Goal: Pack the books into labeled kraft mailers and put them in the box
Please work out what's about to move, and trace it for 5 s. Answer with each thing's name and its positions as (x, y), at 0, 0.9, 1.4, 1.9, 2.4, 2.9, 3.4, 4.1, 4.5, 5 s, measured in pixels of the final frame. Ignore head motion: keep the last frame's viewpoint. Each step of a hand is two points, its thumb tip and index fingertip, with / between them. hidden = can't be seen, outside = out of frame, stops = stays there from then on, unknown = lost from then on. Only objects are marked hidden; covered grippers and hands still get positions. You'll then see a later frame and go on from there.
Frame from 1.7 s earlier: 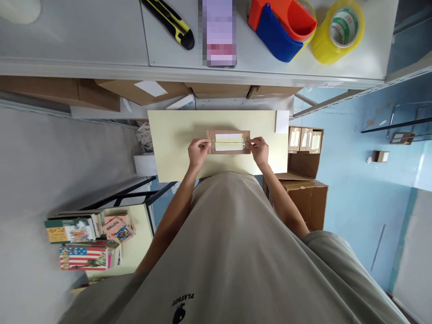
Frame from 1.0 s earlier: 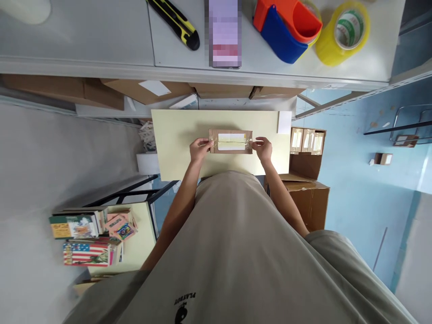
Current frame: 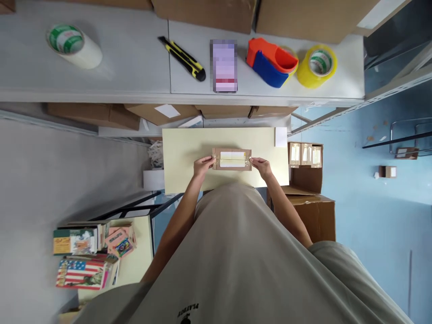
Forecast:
orange and blue tape dispenser: (272, 61) (270, 60) (241, 146) (228, 161) (219, 173) (225, 170) (236, 159) (238, 159) (240, 159) (269, 161)
left hand: (219, 157)/(213, 158) (253, 107)/(260, 96) (238, 160)/(232, 159) (212, 155)/(213, 155) (208, 161)/(207, 165) (208, 159)/(208, 165) (212, 153)/(211, 159) (217, 156)/(215, 156) (222, 157)/(217, 158) (222, 158)/(218, 161)
right hand: (248, 158)/(251, 160) (262, 64)/(268, 60) (237, 158)/(241, 153) (224, 173)/(230, 167) (217, 183)/(223, 173) (214, 173)/(235, 172) (222, 163)/(243, 164) (225, 165)/(245, 163) (229, 165)/(246, 160) (261, 164)/(277, 165)

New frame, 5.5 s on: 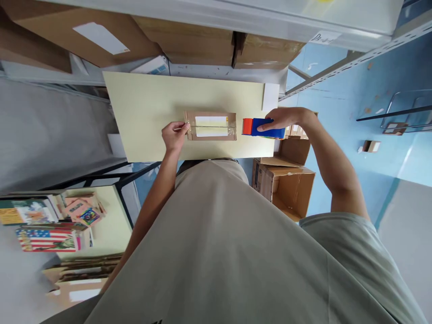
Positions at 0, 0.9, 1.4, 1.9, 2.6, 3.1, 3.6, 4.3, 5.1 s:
small kraft mailer box with white label: (211, 126) (211, 126) (211, 126) (210, 122) (195, 115) (192, 110) stops
orange and blue tape dispenser: (262, 128) (251, 127) (247, 119) (248, 115) (224, 147) (244, 154) (254, 158) (252, 150) (240, 130)
left hand: (190, 122)/(184, 125) (190, 120)/(183, 125) (187, 121)/(184, 126) (190, 125)/(190, 129) (194, 143)/(191, 132) (225, 164)/(226, 153) (241, 167)/(239, 167) (222, 148)/(221, 150) (203, 128)/(203, 129)
right hand: (255, 133)/(268, 131) (244, 133)/(254, 126) (243, 120)/(252, 121) (241, 107)/(244, 124) (218, 156)/(228, 148) (243, 166)/(243, 152) (255, 170)/(252, 156) (255, 158)/(256, 146) (241, 138)/(246, 127)

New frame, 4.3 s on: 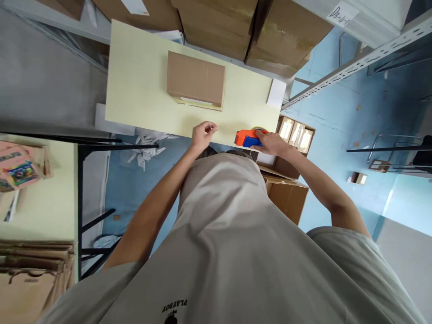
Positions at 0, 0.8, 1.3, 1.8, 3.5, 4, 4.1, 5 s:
small kraft mailer box with white label: (196, 80) (196, 80) (196, 80) (199, 83) (196, 97) (194, 98) (194, 100) (193, 107)
orange and blue tape dispenser: (250, 138) (242, 119) (241, 119) hidden hidden (242, 135) (241, 128) (242, 126)
left hand: (218, 128)/(217, 129) (202, 107)/(203, 108) (209, 104)/(207, 106) (215, 100)/(209, 106) (219, 99)/(197, 75) (217, 108)/(203, 79) (216, 111)/(203, 82) (213, 133)/(216, 122)
right hand: (251, 147)/(255, 136) (241, 125)/(247, 117) (238, 124)/(247, 115) unknown

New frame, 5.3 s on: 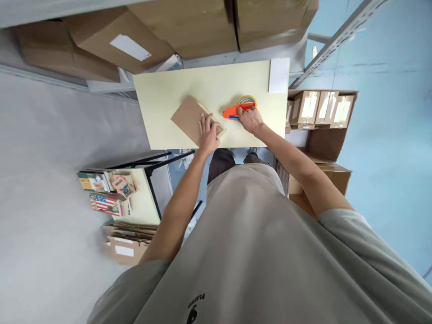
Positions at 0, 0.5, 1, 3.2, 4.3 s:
small kraft mailer box with white label: (197, 121) (195, 120) (170, 108) (232, 100) (231, 102)
orange and blue tape dispenser: (240, 108) (233, 100) (221, 49) outside outside
left hand: (221, 138)/(221, 127) (214, 139)/(220, 129) (212, 103)/(209, 59) (220, 112)/(216, 96) (219, 104)/(218, 114)
right hand: (238, 114)/(239, 111) (228, 109)/(230, 108) (218, 66)/(234, 59) (263, 92)/(255, 101) (253, 100)/(256, 117)

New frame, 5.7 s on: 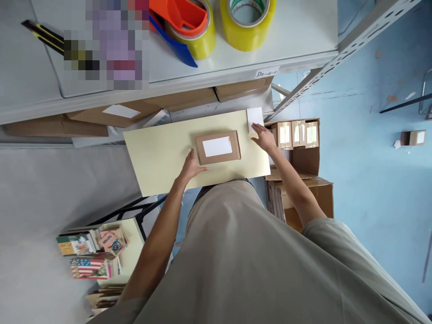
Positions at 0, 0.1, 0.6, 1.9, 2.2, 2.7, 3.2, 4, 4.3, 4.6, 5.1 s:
white adhesive label: (255, 119) (255, 119) (255, 117) (256, 117) (261, 135) (270, 153) (243, 168) (151, 167) (125, 172) (108, 169) (90, 166)
left hand: (214, 169)/(198, 147) (214, 165)/(190, 139) (224, 157)/(201, 129) (252, 144)/(249, 120) (248, 143)/(252, 134) (258, 142)/(254, 135) (228, 165)/(229, 161) (153, 181)/(172, 176) (135, 188)/(146, 185) (124, 186)/(132, 184) (107, 187)/(119, 185)
right hand: (252, 139)/(250, 125) (252, 134)/(249, 120) (254, 127)/(253, 129) (261, 127)/(258, 130) (264, 147)/(262, 149) (272, 161)/(266, 164) (250, 154)/(259, 156) (180, 189)/(176, 169) (161, 193)/(156, 173) (147, 194)/(140, 173) (133, 194)/(131, 173)

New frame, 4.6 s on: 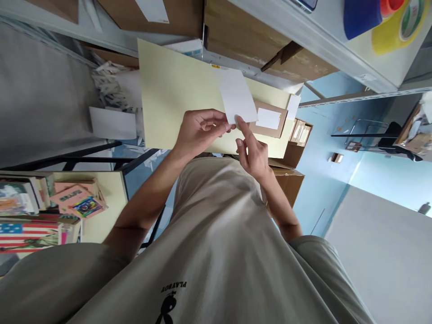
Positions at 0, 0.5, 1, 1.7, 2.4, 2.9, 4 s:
white adhesive label: (236, 95) (224, 82) (194, 113) (207, 137) (236, 130) (264, 128) (288, 115)
left hand: (236, 122)/(228, 124) (220, 116)/(216, 119) (212, 130)/(210, 130) (197, 137)/(198, 137) unknown
right hand: (236, 140)/(230, 115) (224, 136)/(221, 110) (209, 131)/(213, 119) (205, 137)/(214, 141) (244, 135)/(244, 141) (274, 128)/(266, 135) (290, 121)/(279, 124)

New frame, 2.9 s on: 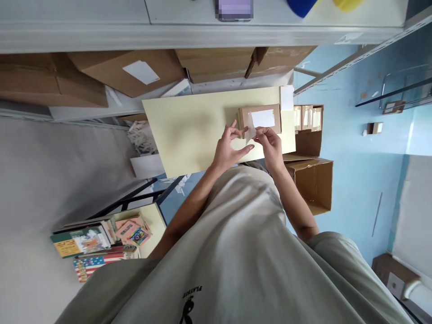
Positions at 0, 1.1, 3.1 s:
white adhesive label: (250, 131) (275, 109) (254, 119)
left hand: (256, 147)/(241, 137) (273, 122)/(261, 128) (246, 119)/(243, 122)
right hand: (257, 128)/(256, 136) (276, 114)/(270, 120) (268, 118)/(266, 121)

